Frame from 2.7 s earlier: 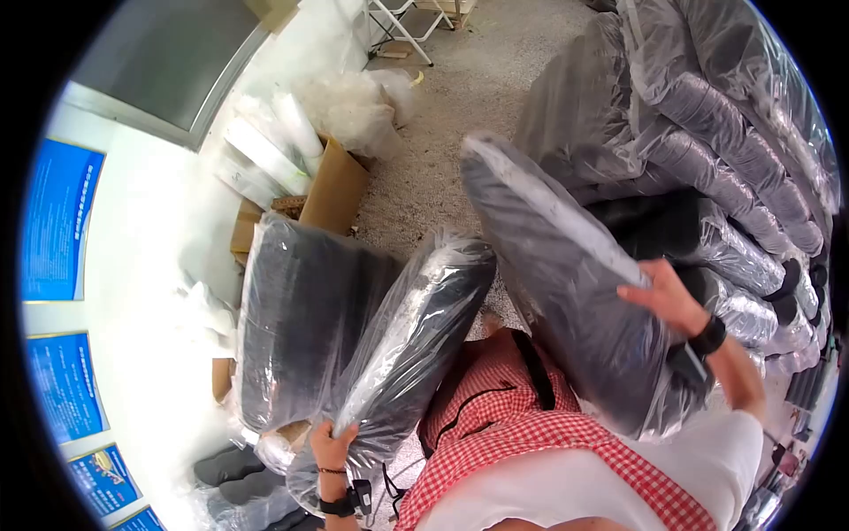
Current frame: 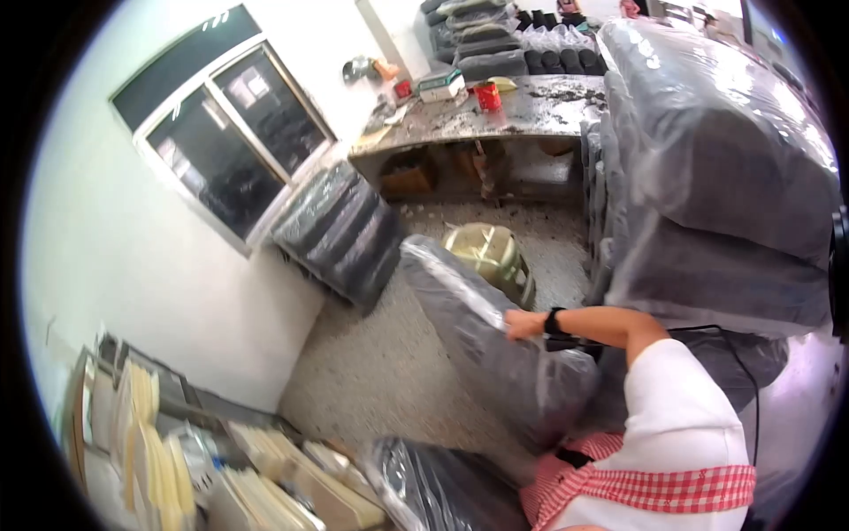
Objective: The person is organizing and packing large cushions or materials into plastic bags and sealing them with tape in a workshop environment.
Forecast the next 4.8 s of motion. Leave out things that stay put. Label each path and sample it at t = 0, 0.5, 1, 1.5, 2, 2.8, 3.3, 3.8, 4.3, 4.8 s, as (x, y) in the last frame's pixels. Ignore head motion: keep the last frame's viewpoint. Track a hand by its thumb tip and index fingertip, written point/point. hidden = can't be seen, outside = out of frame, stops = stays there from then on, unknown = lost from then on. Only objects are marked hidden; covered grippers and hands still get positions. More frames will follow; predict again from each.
dark cushion pack in clear plastic bag: hidden (334, 374) (262, 325) (227, 284) (215, 267) (235, 320) (213, 302) (185, 278) stops
dark cushion pack in clear plastic bag: hidden (411, 296) (338, 262) (299, 256) (289, 257) (277, 276) (258, 269) (241, 262) (222, 294) (240, 315)

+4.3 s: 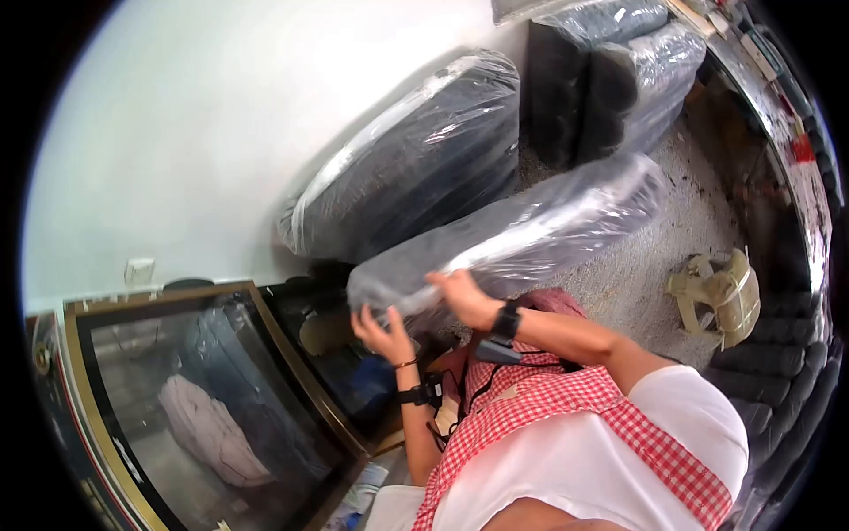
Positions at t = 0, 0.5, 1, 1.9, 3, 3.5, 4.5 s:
dark cushion pack in clear plastic bag: (511, 242) (460, 205) (513, 190) hidden hidden hidden hidden
left hand: (393, 306)/(366, 302) (339, 277)/(316, 286) (462, 204)/(444, 176) (655, 203)/(654, 187) (643, 180)/(637, 174) (642, 183)/(637, 178) (632, 198)/(624, 195)
right hand: (431, 281)/(431, 280) (517, 252)/(499, 236) unknown

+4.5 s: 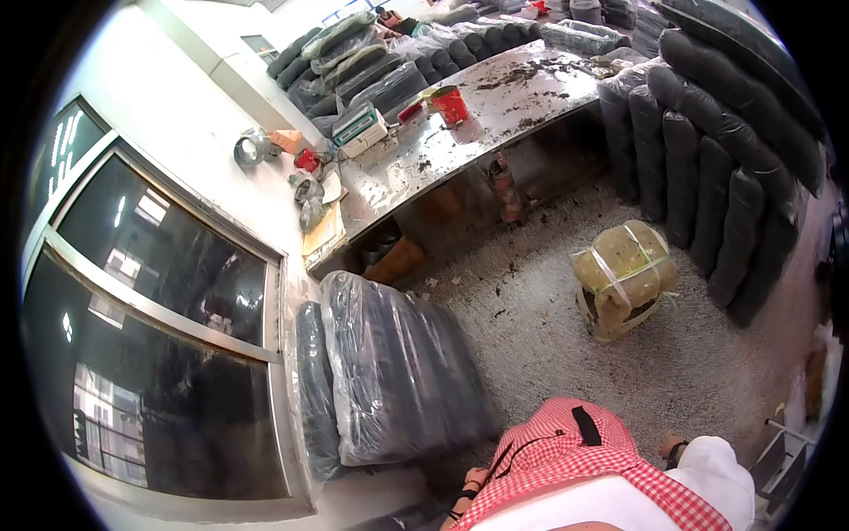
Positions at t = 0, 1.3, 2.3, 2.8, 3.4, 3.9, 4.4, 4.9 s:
left hand: (489, 466)/(486, 465) (662, 371)/(658, 367) (811, 273)/(808, 272) (832, 245)/(829, 245) (813, 192)/(810, 193) (805, 146)/(802, 147) (778, 134)/(776, 137) (739, 77)/(737, 79)
right hand: (657, 446)/(661, 444) (703, 481)/(700, 482) (816, 395)/(813, 399) unknown

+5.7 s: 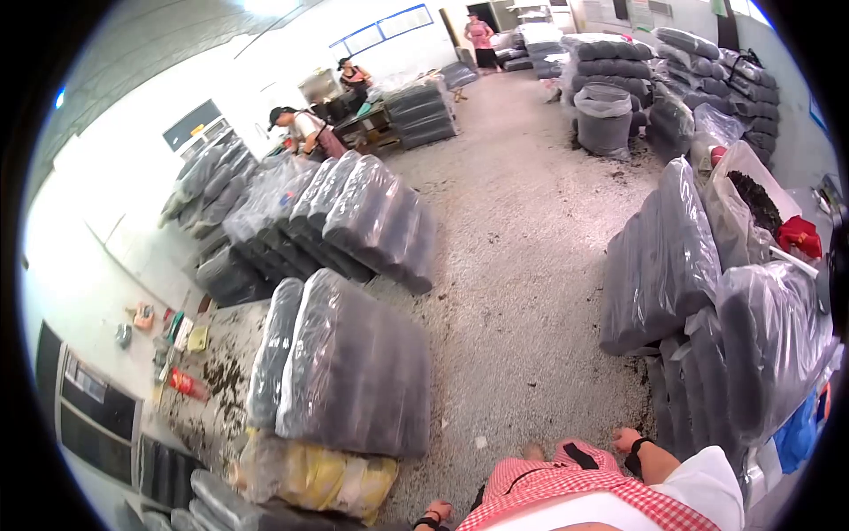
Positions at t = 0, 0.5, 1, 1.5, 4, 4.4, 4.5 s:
left hand: (451, 503)/(449, 502) (436, 349)/(435, 350) (420, 273)/(420, 277) (373, 220)/(373, 222) (360, 186)/(358, 186) (331, 204)/(325, 214) (329, 203)/(324, 213)
right hand: (616, 440)/(616, 439) (559, 326)/(560, 329) (463, 150)/(463, 149) (386, 62)/(377, 47) (425, 184)/(428, 187) (435, 167)/(437, 169) (410, 156)/(412, 155)

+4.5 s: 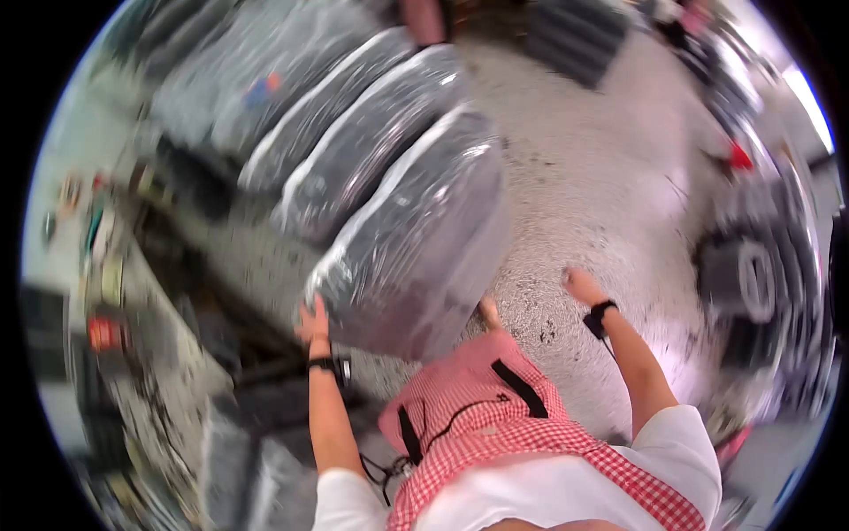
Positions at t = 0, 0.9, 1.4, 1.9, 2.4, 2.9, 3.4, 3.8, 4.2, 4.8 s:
dark cushion pack in clear plastic bag: (411, 239) (445, 277) (376, 449) (298, 487) (307, 478) stops
dark cushion pack in clear plastic bag: (367, 146) (367, 146) (367, 146) (367, 146) (367, 146) (380, 142) (414, 187) (423, 273) (420, 423) (391, 511)
left hand: (316, 283)/(298, 287) (343, 430)/(360, 431) outside (306, 508)/(319, 492) (282, 388)/(265, 402) (288, 183)/(283, 200) (348, 282)/(360, 292) (395, 428)/(403, 422) outside outside
right hand: (565, 266)/(568, 258) (483, 130)/(480, 134) (389, 329)/(395, 335) (296, 456)/(309, 453) (455, 211)/(458, 213) (464, 62)/(479, 63) (473, 65)/(480, 73) (434, 90)/(438, 96) (338, 266)/(358, 257) (391, 476)/(406, 468)

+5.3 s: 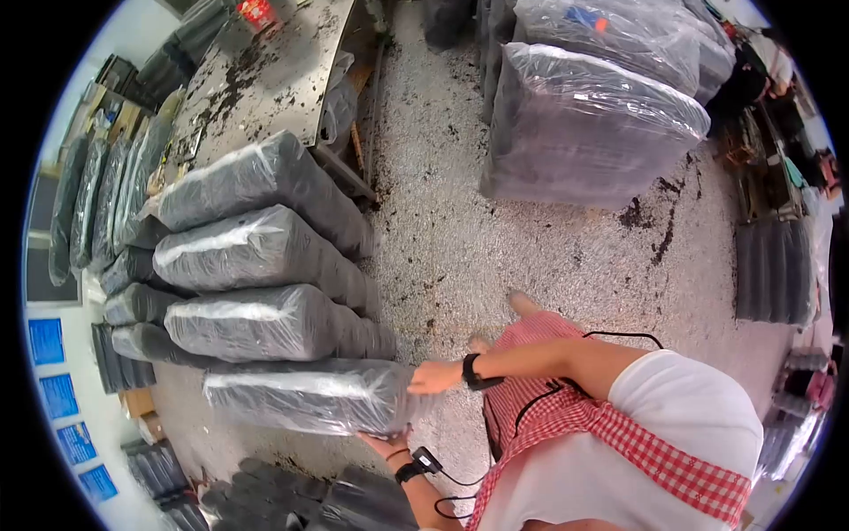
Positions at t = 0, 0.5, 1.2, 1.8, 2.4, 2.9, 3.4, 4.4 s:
dark cushion pack in clear plastic bag: (308, 397) (310, 401) (310, 401) (310, 401) (294, 409) (263, 435) (247, 414) hidden
left hand: (354, 429)/(368, 418) (429, 307)/(393, 309) (426, 237)/(412, 235) (380, 340)/(378, 378) (391, 423)/(390, 408) (351, 459)/(352, 447) (302, 427)/(322, 426) (539, 242)/(548, 241)
right hand: (415, 384)/(427, 382) (606, 219)/(607, 222) (520, 162)/(523, 166) (307, 233)/(311, 233) (252, 406)/(248, 383) (226, 428)/(230, 423) (202, 396)/(205, 390) (388, 390)/(395, 400)

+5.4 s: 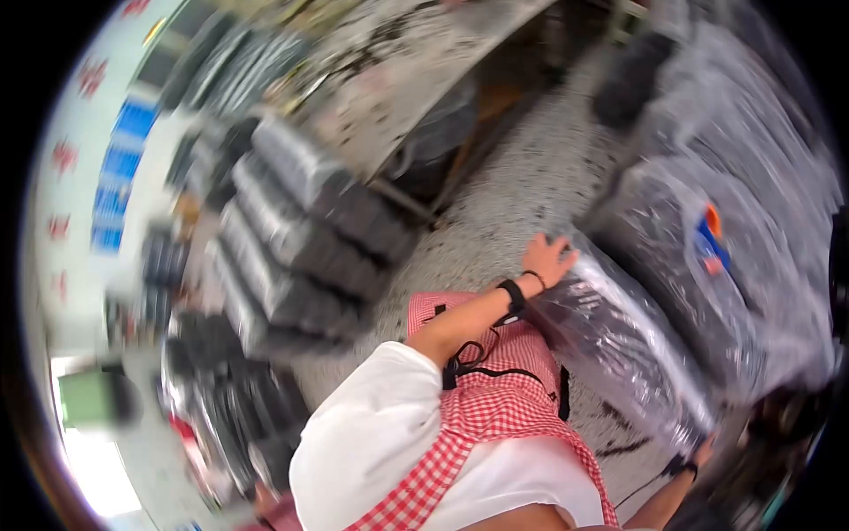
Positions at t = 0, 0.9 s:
dark cushion pack in clear plastic bag: (624, 342) (472, 316)
left hand: (574, 256)/(565, 245) (347, 258)/(356, 269)
right hand: (713, 430)/(708, 440) (646, 371)/(640, 367)

